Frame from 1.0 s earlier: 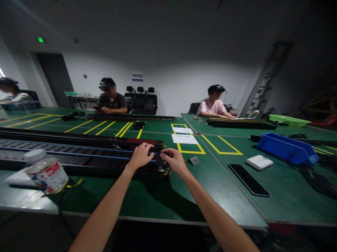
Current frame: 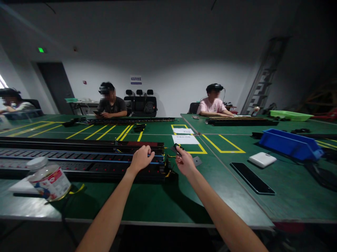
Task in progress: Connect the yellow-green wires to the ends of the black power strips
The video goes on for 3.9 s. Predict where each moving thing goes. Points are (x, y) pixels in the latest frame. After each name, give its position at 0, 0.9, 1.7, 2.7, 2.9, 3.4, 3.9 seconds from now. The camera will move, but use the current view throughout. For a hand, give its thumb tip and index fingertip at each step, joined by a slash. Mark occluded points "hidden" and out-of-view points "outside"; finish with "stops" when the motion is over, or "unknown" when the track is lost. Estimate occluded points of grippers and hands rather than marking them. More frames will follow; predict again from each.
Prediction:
black plastic end cap: (176, 148) (178, 152) (181, 154) (181, 154) (180, 154) (177, 151) (174, 154)
left hand: (153, 152)/(150, 155) (150, 156)/(149, 161) (150, 156)/(149, 161) (150, 155)/(149, 161) (150, 155)/(149, 161) (155, 154)/(151, 160) (165, 155)/(164, 157)
right hand: (175, 145)/(180, 150) (177, 150)/(181, 153) (180, 151)/(183, 152) (180, 151)/(183, 154) (179, 151)/(183, 154) (176, 150)/(178, 149) (173, 151)/(174, 151)

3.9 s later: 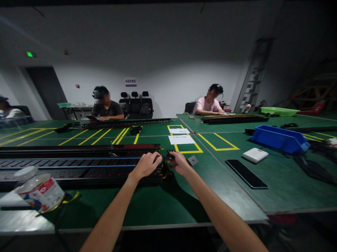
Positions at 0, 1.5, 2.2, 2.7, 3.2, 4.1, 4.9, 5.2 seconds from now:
black plastic end cap: (171, 155) (180, 156) (180, 156) (180, 155) (179, 156) (198, 144) (191, 150) (191, 152)
left hand: (161, 157)/(161, 158) (150, 156)/(146, 163) stops
right hand: (169, 152)/(171, 152) (181, 152)/(183, 153) (180, 152)/(182, 154) (180, 152)/(182, 153) (179, 152)/(181, 154) (200, 146)/(201, 143) (194, 148)/(191, 146) (193, 149)/(189, 149)

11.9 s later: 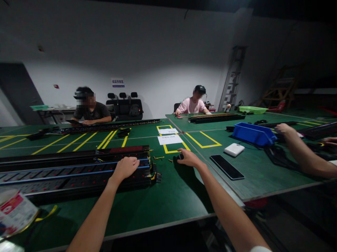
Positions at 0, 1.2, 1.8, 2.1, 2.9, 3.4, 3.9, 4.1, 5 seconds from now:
right hand: (179, 161)/(177, 151) (181, 164)/(179, 150) (181, 164)/(179, 150) (181, 164)/(179, 152) (178, 161)/(178, 151) (176, 159)/(177, 152) (179, 152)/(180, 152) (184, 149)/(184, 152) (181, 154)/(183, 156)

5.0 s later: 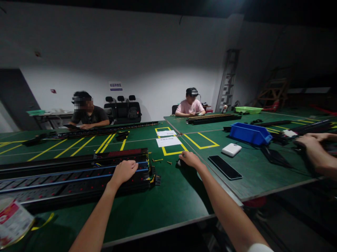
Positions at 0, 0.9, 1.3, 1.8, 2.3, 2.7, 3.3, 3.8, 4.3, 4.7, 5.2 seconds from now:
right hand: (180, 156)/(182, 158) (179, 157)/(182, 156) (180, 156)/(183, 155) (184, 154)/(185, 154) (183, 150)/(180, 150) (182, 151)/(180, 150) (178, 149)/(179, 149) (176, 153)/(175, 153) stops

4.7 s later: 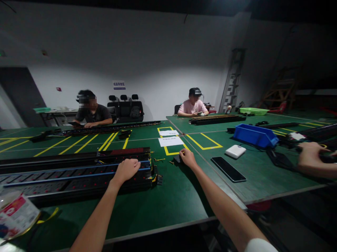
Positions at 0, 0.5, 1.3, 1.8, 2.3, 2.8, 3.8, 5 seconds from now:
right hand: (180, 152)/(179, 154) (180, 152)/(179, 154) (180, 152)/(180, 154) (178, 154)/(179, 157) (175, 160)/(176, 155) (179, 165)/(175, 160) (178, 156)/(180, 156) (180, 165)/(175, 153)

